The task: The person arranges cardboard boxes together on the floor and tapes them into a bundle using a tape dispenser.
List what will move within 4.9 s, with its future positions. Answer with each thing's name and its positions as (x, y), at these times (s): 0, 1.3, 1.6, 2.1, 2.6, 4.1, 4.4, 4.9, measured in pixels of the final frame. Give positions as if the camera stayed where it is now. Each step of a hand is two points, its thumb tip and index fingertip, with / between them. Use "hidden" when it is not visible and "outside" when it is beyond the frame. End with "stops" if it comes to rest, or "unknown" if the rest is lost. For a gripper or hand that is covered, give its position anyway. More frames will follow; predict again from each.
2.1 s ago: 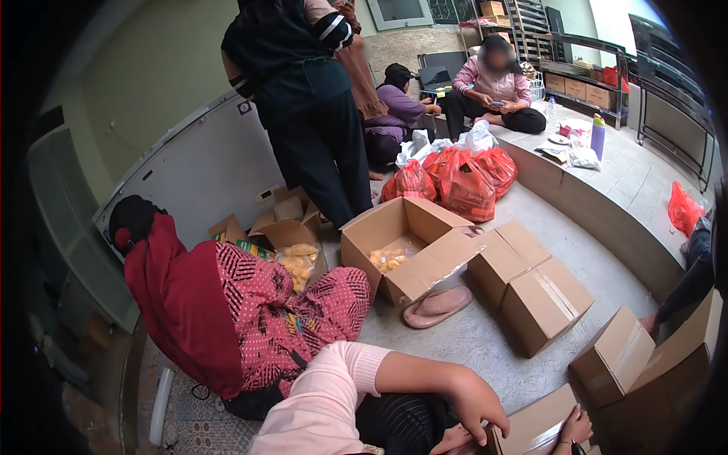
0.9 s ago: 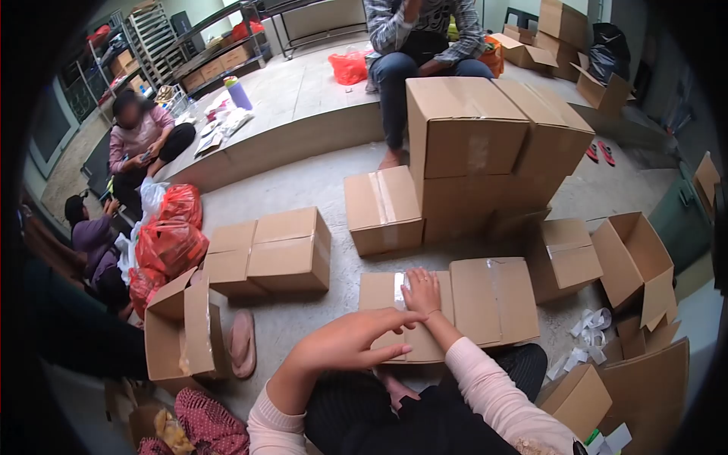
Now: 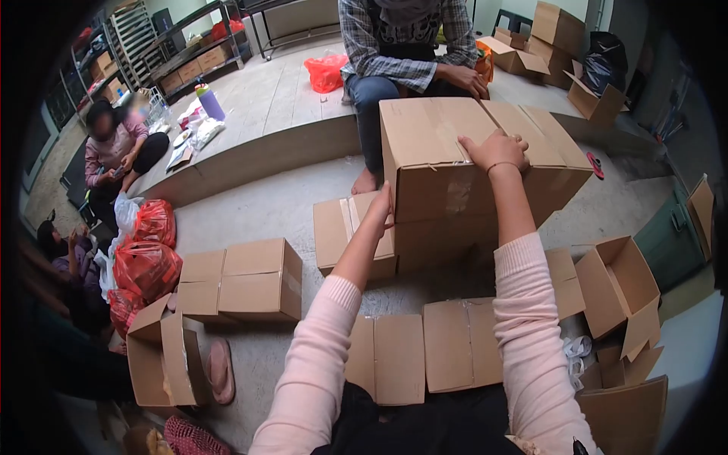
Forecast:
taped cardboard box: (382, 358) (382, 358) (382, 358) (382, 358) (375, 354) (369, 394) (369, 394) (375, 393)
taped cardboard box: (463, 344) (459, 340) (463, 344) (473, 404) (464, 345) (456, 400) (451, 404) (449, 401)
left hand: (388, 181)/(395, 193) (330, 438)/(324, 422) outside/(283, 451) outside (414, 357)/(405, 329) (452, 416)/(435, 396) (448, 434)/(442, 411) (323, 407)/(315, 403)
right hand: (465, 139)/(502, 138) (478, 334)/(498, 317) (471, 361)/(480, 340) (523, 411)/(530, 390) (457, 322)/(467, 299) (437, 371)/(446, 349) (439, 373)/(448, 351) (443, 373)/(450, 355)

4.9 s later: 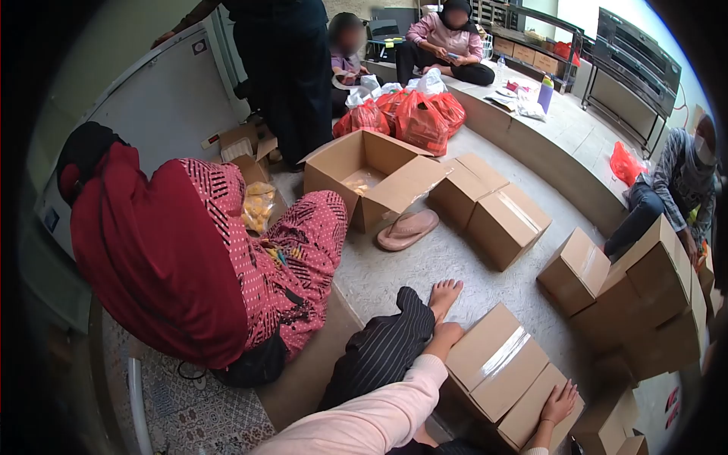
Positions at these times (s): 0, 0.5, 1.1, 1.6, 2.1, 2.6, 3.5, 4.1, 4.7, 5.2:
left hand: (467, 328)/(458, 321) (461, 328)/(455, 328) (459, 322)/(453, 321) (462, 309)/(461, 304) (458, 324)/(453, 323) (474, 299)/(471, 286) (562, 384)/(564, 372) (565, 384)/(566, 379) (576, 395)/(573, 386) (562, 406)/(571, 386)
right hand: (557, 388)/(570, 381) (556, 391)/(571, 384) (426, 306)/(462, 261) unknown

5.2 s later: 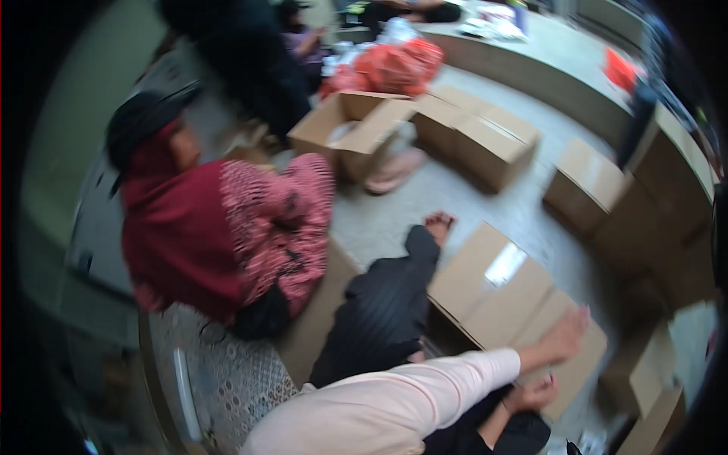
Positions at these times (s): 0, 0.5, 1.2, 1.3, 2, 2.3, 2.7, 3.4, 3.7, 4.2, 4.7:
taped cardboard box: (560, 347) (562, 352) (560, 354) (557, 354) (554, 354) (558, 353) (557, 355) (558, 353) (559, 353) (553, 350) (545, 357)
left hand: (577, 344)/(587, 319) (563, 340)/(576, 328) (530, 373)/(542, 350) (523, 386)/(539, 362) (513, 393)/(534, 374) (514, 389)/(533, 372) (509, 383)/(528, 374) (513, 375)/(531, 361) (512, 382)/(518, 374) unknown
right hand: (548, 378)/(553, 377) (556, 309)/(574, 297) (527, 333)/(552, 320) (522, 341)/(545, 330) (517, 344)/(541, 335) (517, 343)/(541, 334) (529, 337)/(539, 338) (527, 329)/(553, 322) (545, 329)/(564, 321) (551, 370)/(567, 361) outside

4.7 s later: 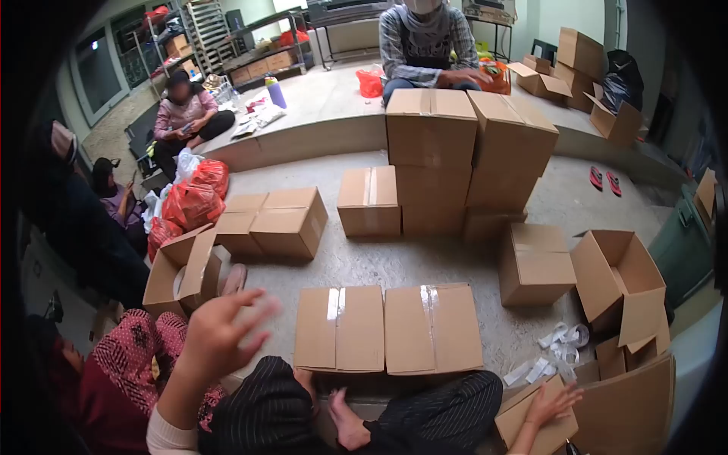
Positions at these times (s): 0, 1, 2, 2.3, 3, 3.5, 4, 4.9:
taped cardboard box: (339, 329) (346, 336) (349, 340) (353, 356) (361, 362) stops
taped cardboard box: (369, 201) (369, 201) (369, 201) (369, 201) (373, 199) (356, 225) (347, 268) (349, 265)
left hand: (262, 330)/(280, 302) (298, 362)/(308, 348) (287, 334)/(293, 330) (286, 311)/(292, 309) (256, 333)/(257, 338) (273, 313)/(275, 317) (307, 276)/(309, 277) (369, 235)/(363, 232)
right hand: (540, 389)/(558, 384) (378, 288)/(393, 295) (311, 286)/(321, 306) (323, 290)/(327, 304) (359, 174)/(374, 165) (337, 196)/(352, 191) (335, 236)/(351, 232) (461, 319)/(476, 325)

